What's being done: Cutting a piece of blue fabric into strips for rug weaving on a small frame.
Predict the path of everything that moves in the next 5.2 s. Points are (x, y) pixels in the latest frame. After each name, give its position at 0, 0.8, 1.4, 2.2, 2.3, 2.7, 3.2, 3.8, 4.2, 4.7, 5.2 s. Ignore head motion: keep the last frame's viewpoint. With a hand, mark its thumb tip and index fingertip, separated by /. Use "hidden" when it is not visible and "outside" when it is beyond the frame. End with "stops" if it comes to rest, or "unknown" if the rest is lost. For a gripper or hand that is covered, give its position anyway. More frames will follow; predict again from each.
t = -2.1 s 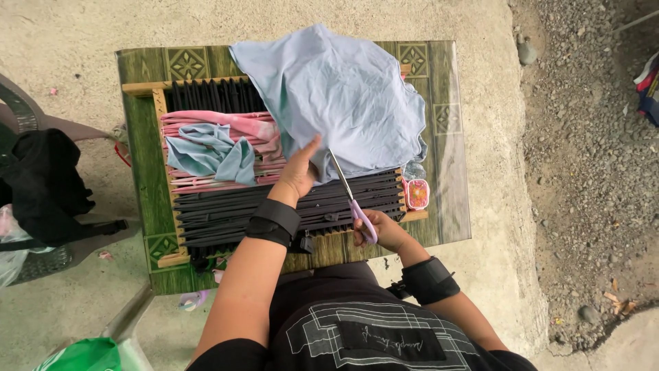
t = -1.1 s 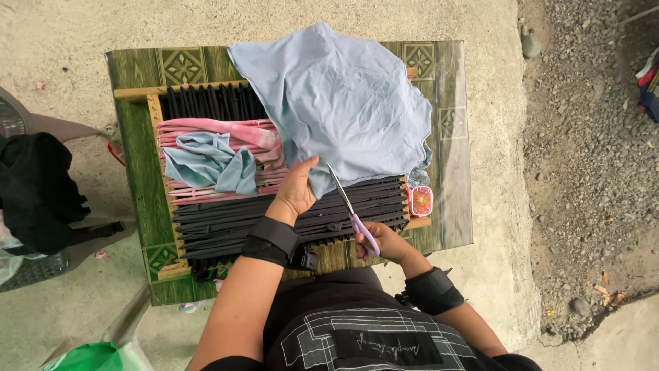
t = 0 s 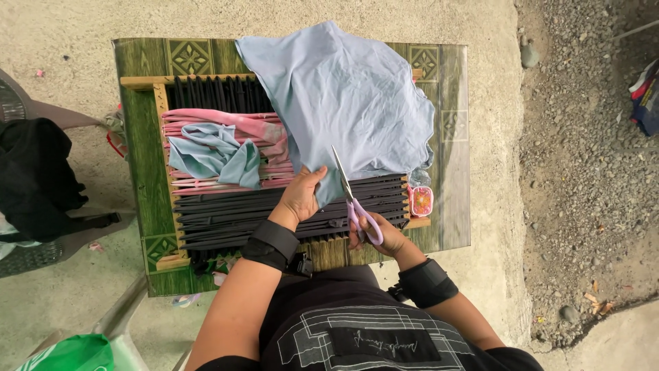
purple-handled scissors: (352, 200) (346, 199) (341, 188) (348, 189) (352, 192) (370, 238) (374, 251) (355, 251) (355, 249) (349, 239) (342, 235)
large light blue fabric piece: (345, 103) (342, 105) (343, 109) (344, 108) (344, 110) (343, 122) (345, 145) (345, 137) (346, 142) (338, 143) (337, 135)
left hand: (324, 166)/(330, 163) (320, 173)/(327, 170) (322, 178)/(329, 171) (297, 154)/(301, 156) (290, 149)/(300, 150) (320, 153)/(321, 140) (310, 180)/(313, 160) (301, 175)/(315, 189) (293, 184)/(308, 172) (284, 182)/(305, 174) (301, 196)/(291, 154)
right hand: (363, 218)/(353, 227) (359, 214)/(351, 227) (350, 201)/(341, 217) (349, 208)/(351, 219) (353, 212)/(355, 223) (377, 264)/(377, 265) (379, 280)/(378, 278) (359, 278)/(363, 276) (359, 278)/(365, 276) (358, 267)/(351, 263) (354, 261)/(348, 260)

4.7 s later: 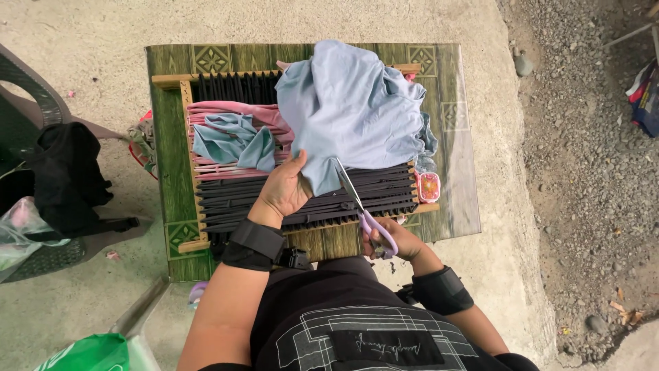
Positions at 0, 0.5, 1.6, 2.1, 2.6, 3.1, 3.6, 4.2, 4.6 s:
purple-handled scissors: (364, 211) (357, 206) (348, 198) (348, 184) (375, 216) (383, 218) (370, 219) (427, 158) (459, 132)
large light blue fabric piece: (350, 113) (349, 110) (348, 112) (347, 112) (353, 115) (350, 115) (334, 119) (322, 133) (332, 142)
left hand: (302, 149)/(321, 145) (318, 166)/(308, 130) (322, 183)/(312, 144) (332, 185)/(323, 147) (324, 142)/(327, 133) (291, 117)/(314, 103) (275, 128)/(286, 117) (262, 139)/(295, 117) (281, 154)/(315, 141)
right hand: (373, 234)/(366, 237) (369, 227)/(363, 234) (358, 216)/(354, 225) (351, 201)/(353, 214) (378, 241)/(381, 241) (387, 244)/(391, 243) (377, 244)/(382, 241) (391, 198)/(397, 181) (412, 149)/(421, 145)

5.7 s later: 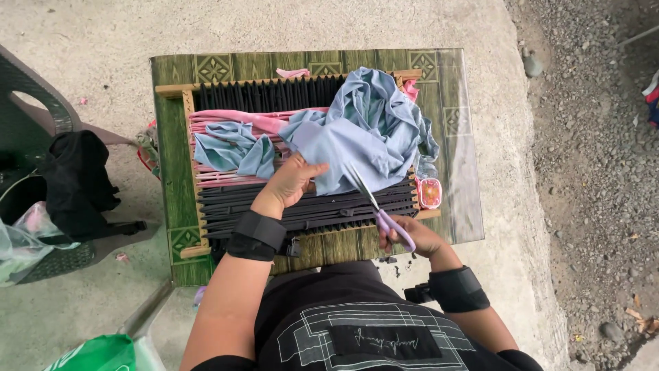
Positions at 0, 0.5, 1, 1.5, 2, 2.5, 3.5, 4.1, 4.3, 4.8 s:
purple-handled scissors: (379, 210) (371, 213) (368, 222) (359, 216) (361, 224) (351, 198) (356, 216) (355, 216) (355, 215) (358, 220)
left hand: (326, 163)/(330, 151) (323, 167)/(323, 148) (317, 168)/(320, 157) (317, 162)/(322, 151) (306, 165)/(302, 140) (314, 159)/(308, 139) (331, 183)/(311, 149) (311, 166)/(312, 155) (301, 160)/(311, 165) (317, 161)/(314, 176)
right hand: (389, 234)/(380, 230) (382, 236)/(372, 237) (380, 242)/(373, 246) (370, 230)/(364, 241) (372, 237)/(370, 249) (361, 210)/(354, 225) (364, 234)/(362, 248) (362, 232)/(360, 245) (362, 231)/(361, 244) (364, 238)/(362, 249)

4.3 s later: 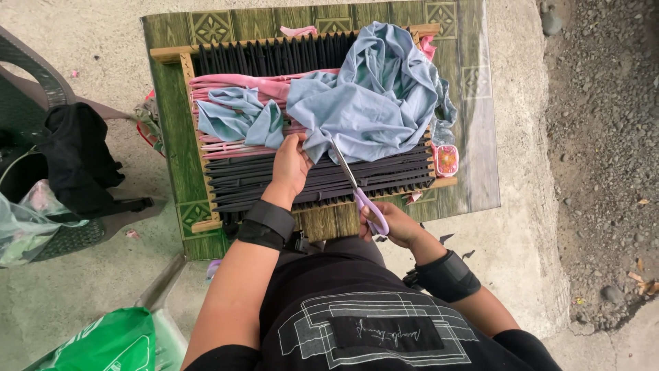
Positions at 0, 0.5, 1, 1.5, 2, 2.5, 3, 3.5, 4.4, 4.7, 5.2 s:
purple-handled scissors: (356, 190) (359, 195) (356, 195) (350, 191) (351, 193) (351, 181) (351, 175) (353, 175) (380, 213) (382, 213) (380, 192)
large light blue fabric piece: (369, 101) (366, 102) (366, 104) (364, 103) (365, 105) (367, 107) (369, 105) (368, 106) (359, 101) (355, 103) (352, 99)
left hand: (298, 132)/(309, 136) (315, 132)/(312, 148) (315, 143)/(317, 136) (309, 143)/(314, 136) (314, 148)/(319, 139) (325, 156)/(328, 142) (332, 164)/(339, 152) (332, 163)/(337, 148) (325, 115)/(341, 104) (279, 104)/(324, 89) (291, 100)/(299, 91)
right hand: (364, 207)/(362, 220) (365, 214)/(364, 225) (361, 212)/(360, 224) (356, 208)/(354, 220) (356, 210)/(356, 224) (358, 194)/(355, 211) (360, 188)/(353, 206) (359, 190)/(355, 205) (388, 239)/(389, 237) (384, 238)/(388, 236) (379, 217)/(379, 218)

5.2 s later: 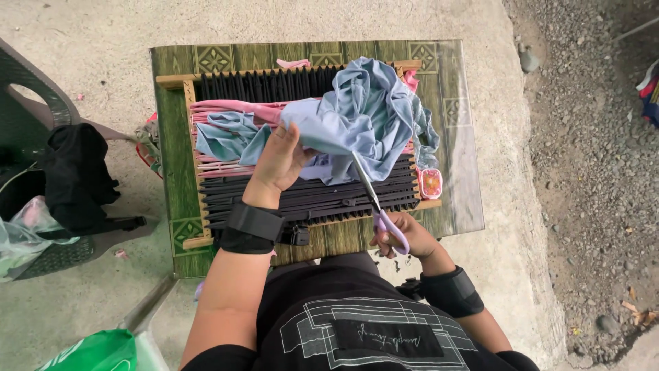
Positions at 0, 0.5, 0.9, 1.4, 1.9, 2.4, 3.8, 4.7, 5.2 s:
purple-handled scissors: (380, 211) (364, 231) (439, 173) (364, 143) (430, 114) (375, 203) (356, 198) (362, 197) (364, 210)
large light blue fabric piece: (355, 124) (345, 132) (308, 123) (317, 143) (322, 145) (318, 144) (320, 142) (324, 142) (327, 141)
left hand: (300, 123)/(307, 116) (294, 128)/(341, 111) (210, 123)/(304, 67) (320, 151)/(340, 143) (317, 147)/(344, 137) (281, 126)/(320, 120) (295, 136)/(329, 129) (305, 142)/(329, 139) (316, 150)/(326, 141)
right hand: (380, 235)/(380, 237) (379, 261)/(376, 251) (429, 211)/(424, 197) (347, 181)/(350, 163) (386, 145)/(396, 140) (384, 233)/(376, 223) (358, 220)/(362, 225) (364, 219)/(367, 222) (367, 235)/(367, 233)

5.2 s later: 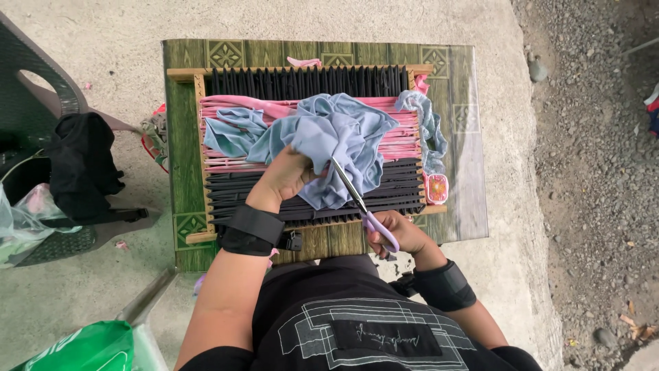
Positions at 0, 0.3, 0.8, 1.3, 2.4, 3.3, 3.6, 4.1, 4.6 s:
purple-handled scissors: (367, 212) (365, 228) (366, 234) (374, 219) (355, 202) (354, 193) (359, 194) (367, 216) (364, 209)
large light blue fabric piece: (332, 142) (329, 145) (319, 144) (317, 141) (319, 140) (321, 140) (325, 141) (318, 132) (336, 145)
left hand: (321, 151)/(330, 142) (312, 136)/(328, 130) (310, 148)/(329, 132) (277, 118)/(325, 111) (288, 122)/(331, 116) (308, 137)/(347, 141) (302, 138)/(338, 139) (264, 102)/(309, 78) (284, 115)/(331, 118)
right hand: (368, 238)/(368, 236) (372, 253)/(380, 250) (374, 258)/(379, 254) (378, 244)/(382, 241) (366, 227)/(357, 224) (359, 216)/(357, 218) (361, 216)/(364, 221) (374, 242)/(376, 240) (366, 231)/(371, 232)

